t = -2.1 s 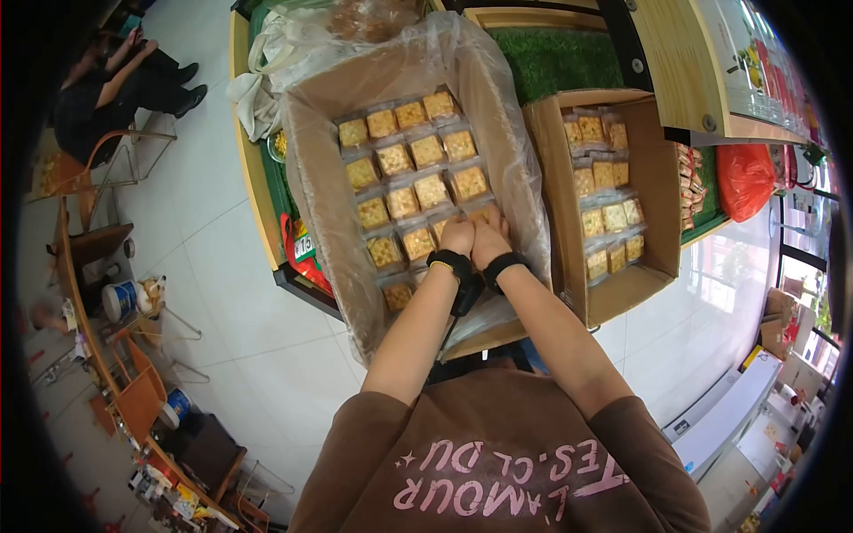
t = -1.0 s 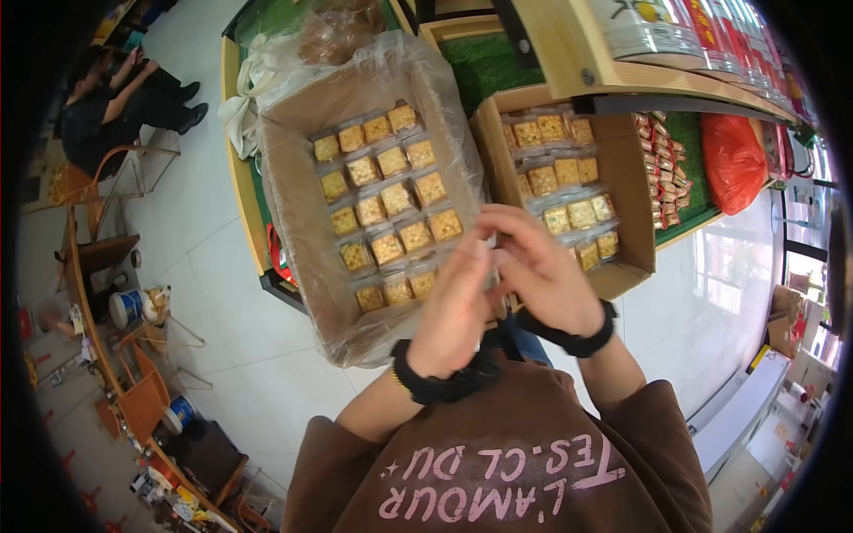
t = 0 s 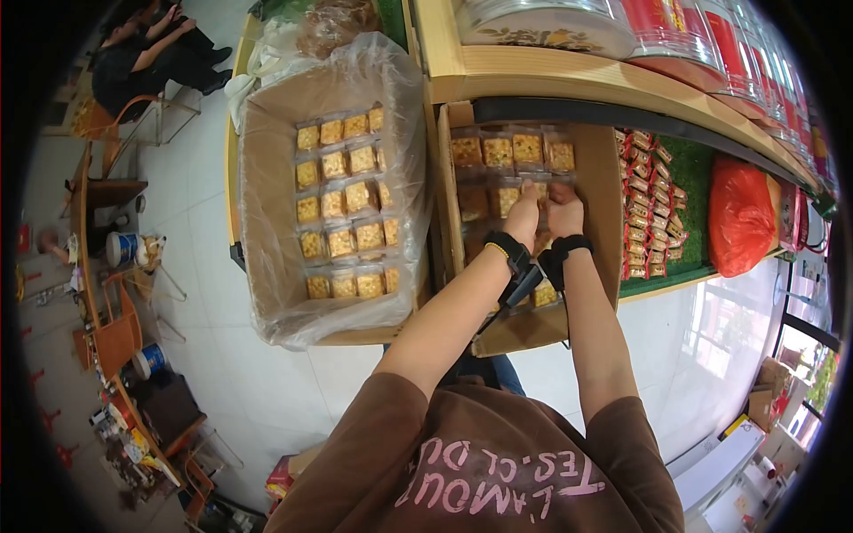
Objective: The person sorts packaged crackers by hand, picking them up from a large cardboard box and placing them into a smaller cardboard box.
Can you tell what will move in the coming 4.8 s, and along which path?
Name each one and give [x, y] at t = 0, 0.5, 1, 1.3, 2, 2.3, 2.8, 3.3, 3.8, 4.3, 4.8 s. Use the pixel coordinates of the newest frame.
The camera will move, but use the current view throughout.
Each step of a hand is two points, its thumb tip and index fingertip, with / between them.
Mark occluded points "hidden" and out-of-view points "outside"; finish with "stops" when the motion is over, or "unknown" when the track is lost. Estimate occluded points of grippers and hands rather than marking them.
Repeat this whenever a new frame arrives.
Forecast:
wrapped square cracker: [546, 195] [490, 237] [311, 261] [361, 245] [364, 232] stops
wrapped square cracker: hidden hidden hidden hidden hidden hidden [515, 196] [517, 198] [380, 251] [325, 239] [332, 240]
left hand: [530, 179]/[539, 194] [468, 250]/[469, 230] [300, 268]/[301, 262] [354, 251]/[354, 250] [362, 248]/[367, 241] [321, 256]/[337, 226] [514, 197]/[522, 199] [509, 187]/[519, 194] [380, 259]/[381, 232] [314, 242]/[317, 235] [326, 243]/[327, 238]
right hand: [543, 199]/[549, 185] [509, 253]/[516, 224] [325, 265]/[329, 253] [366, 250]/[369, 245] [360, 241]/[361, 229] [332, 241]/[325, 227] [526, 208]/[532, 193] [515, 204]/[521, 195] [413, 261]/[417, 235] [341, 240]/[349, 238] [349, 241]/[352, 230]

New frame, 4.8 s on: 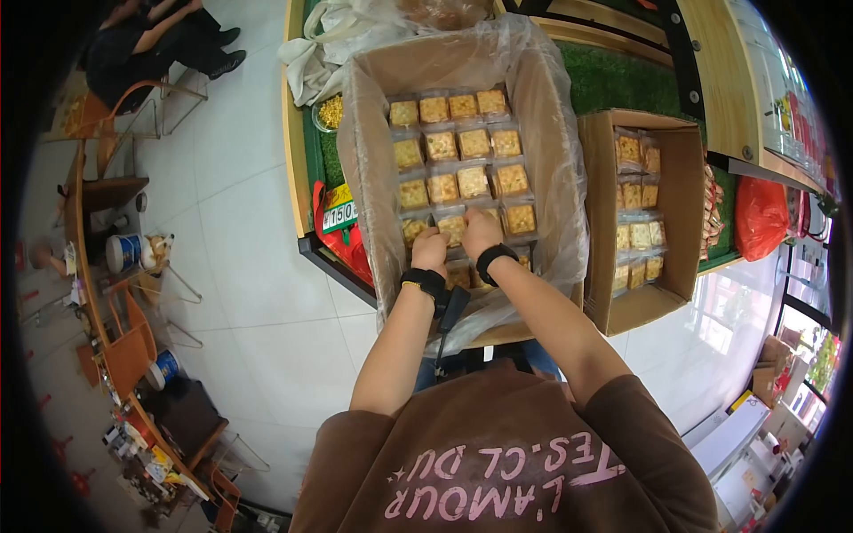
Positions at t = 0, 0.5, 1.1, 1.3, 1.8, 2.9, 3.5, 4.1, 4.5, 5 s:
wrapped pale square cracker: hidden [641, 235] [641, 235] [644, 232] [660, 252] [418, 233] stops
wrapped square cracker: hidden hidden hidden hidden hidden hidden hidden [639, 242] [612, 238] [649, 243]
left hand: [446, 232]/[442, 227] [565, 261]/[561, 228] [657, 230]/[648, 230] [654, 227]/[643, 231] [656, 259]/[654, 247] [417, 251]/[421, 250] [455, 269]/[465, 250] [647, 263]/[642, 258] [622, 241]/[616, 244] [655, 270]/[642, 254]
right hand: [468, 230]/[469, 218] [565, 273]/[561, 234] [653, 239]/[657, 229] [647, 236]/[652, 226] [675, 269]/[675, 247] [431, 234]/[436, 224] [453, 252]/[445, 240] [653, 252]/[646, 241] [603, 244]/[603, 230] [648, 245]/[650, 233]

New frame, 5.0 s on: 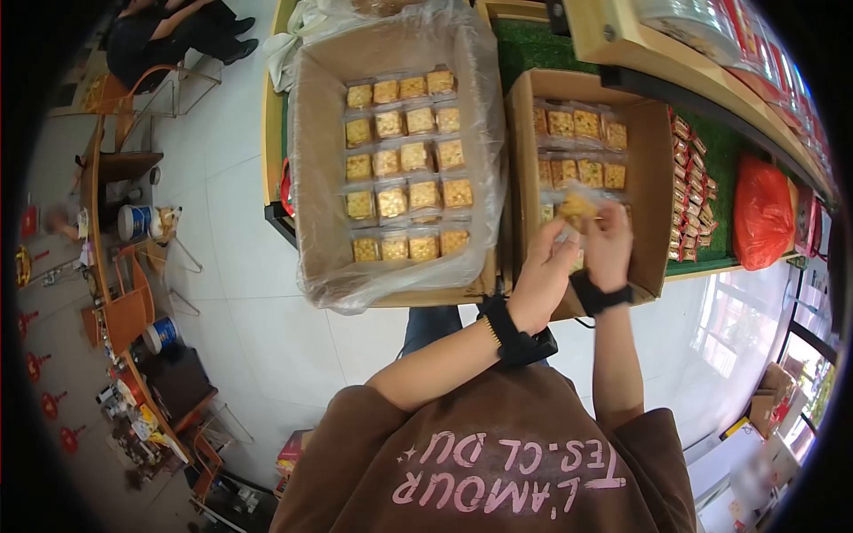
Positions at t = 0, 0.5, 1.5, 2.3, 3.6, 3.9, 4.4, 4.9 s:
wrapped square cracker: [577, 211] [414, 211] [442, 236] [457, 237] stops
wrapped square cracker: hidden hidden hidden hidden [596, 219] [454, 215] [417, 236] [418, 238]
left hand: [571, 236]/[565, 222] [399, 204]/[404, 188] [432, 247]/[442, 237] [443, 246]/[449, 240] [590, 219]/[579, 203] [435, 203]/[440, 176] [410, 236]/[417, 227] [411, 245]/[419, 243]
right hand: [585, 217]/[590, 204] [426, 206]/[426, 191] [441, 237]/[452, 232] [422, 278]/[426, 276] [606, 226]/[607, 205] [478, 220]/[472, 198] [429, 225]/[425, 223] [420, 230]/[425, 232]

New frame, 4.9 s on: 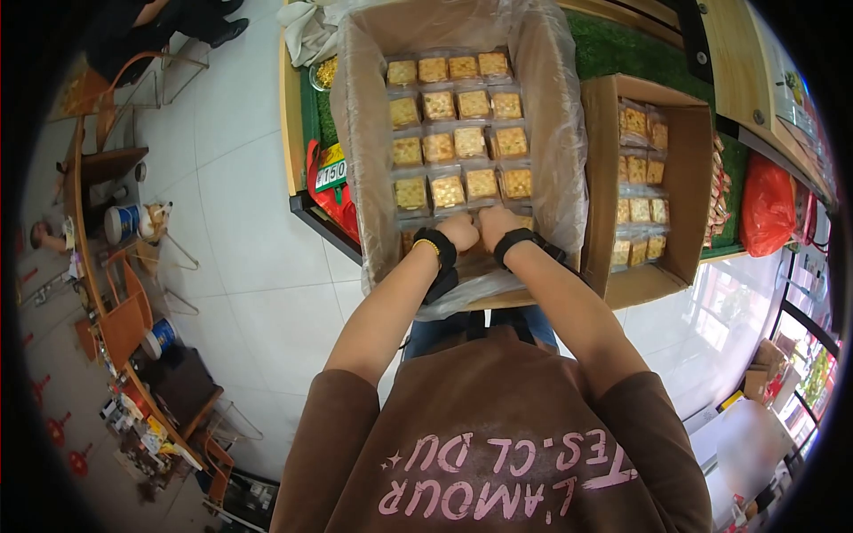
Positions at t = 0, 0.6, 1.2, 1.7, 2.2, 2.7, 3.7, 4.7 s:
wrapped square cracker: hidden hidden [615, 206] [644, 209] [537, 212] [450, 230] hidden [449, 243]
left hand: [467, 237]/[473, 233] [636, 255]/[620, 222] [621, 199]/[622, 210] [657, 224]/[642, 211] [527, 202]/[527, 184] [440, 214]/[441, 206] [605, 245]/[606, 224] [635, 228]/[633, 230]
right hand: [484, 223]/[487, 224] [635, 230]/[625, 217] [598, 208]/[602, 194] [648, 212]/[651, 202] [556, 213]/[556, 188] [468, 222]/[457, 212] [598, 256]/[584, 249] [628, 241]/[624, 242]

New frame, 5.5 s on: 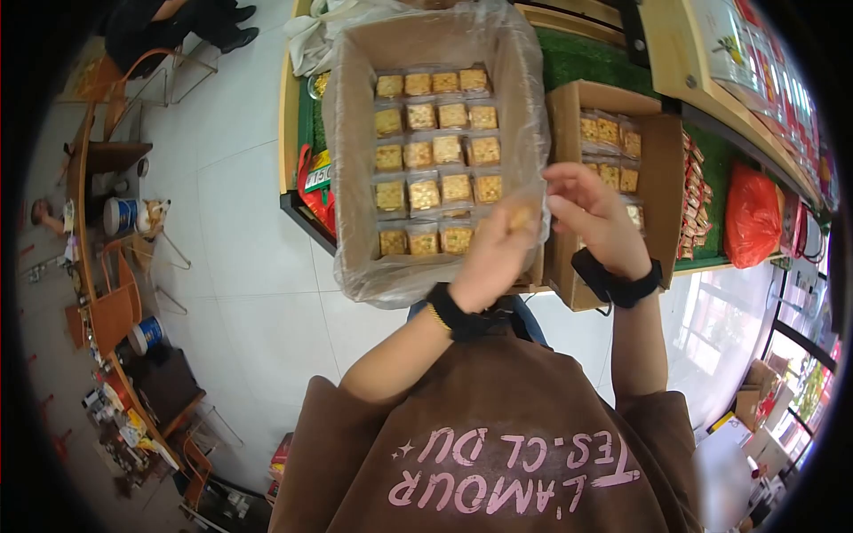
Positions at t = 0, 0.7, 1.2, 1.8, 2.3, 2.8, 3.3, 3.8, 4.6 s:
wrapped square cracker: [524, 216] [396, 236] [392, 236] [393, 245] stops
wrapped golden square cracker: hidden hidden hidden hidden [615, 258] [616, 251] [615, 244] [488, 171] [478, 219]
left hand: [537, 227]/[538, 197] [375, 225]/[380, 222] [371, 224]/[382, 225] [511, 233]/[522, 221] [624, 228]/[616, 234] [616, 251]/[607, 247] [608, 217]/[607, 218] [468, 208]/[472, 206] [465, 225]/[464, 222]
right hand: [554, 199]/[547, 179] [396, 215]/[394, 213] [392, 232]/[389, 222] [526, 234]/[518, 207] [622, 248]/[622, 237] [621, 246]/[616, 237] [636, 231]/[630, 214] [508, 153]/[503, 140] [478, 199]/[478, 197]

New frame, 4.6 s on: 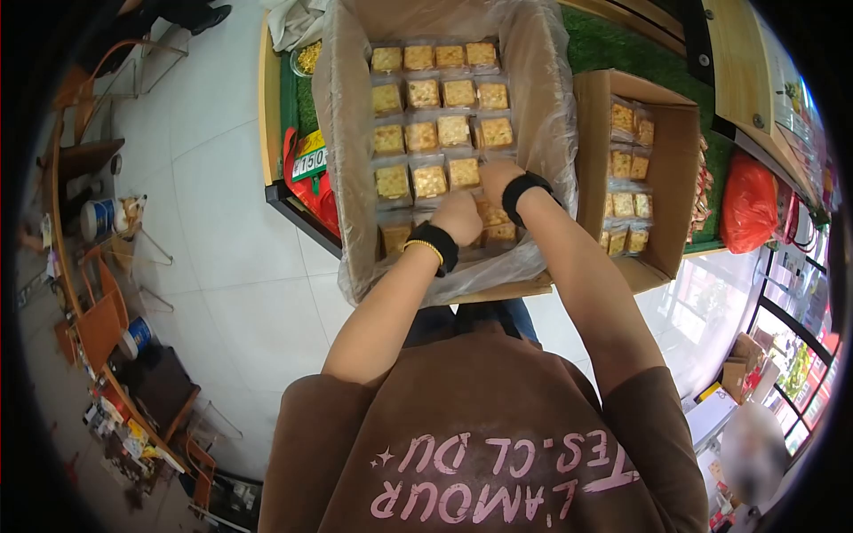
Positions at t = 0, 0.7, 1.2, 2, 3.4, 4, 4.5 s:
wrapped golden square cracker: [493, 211] [490, 227] [495, 228] [503, 229] stops
wrapped golden square cracker: hidden hidden hidden [633, 241] [499, 211] [465, 229] [462, 233]
left hand: [482, 219]/[478, 214] [491, 222]/[488, 229] [575, 231]/[575, 207] [642, 233]/[637, 231] [487, 194]/[491, 186] [455, 210]/[456, 204] [466, 209]/[467, 207]
right hand: [493, 188]/[492, 186] [485, 205]/[490, 201] [627, 221]/[613, 203] [640, 233]/[646, 222] [506, 197]/[495, 168] [469, 213]/[469, 212] [466, 207]/[464, 203]

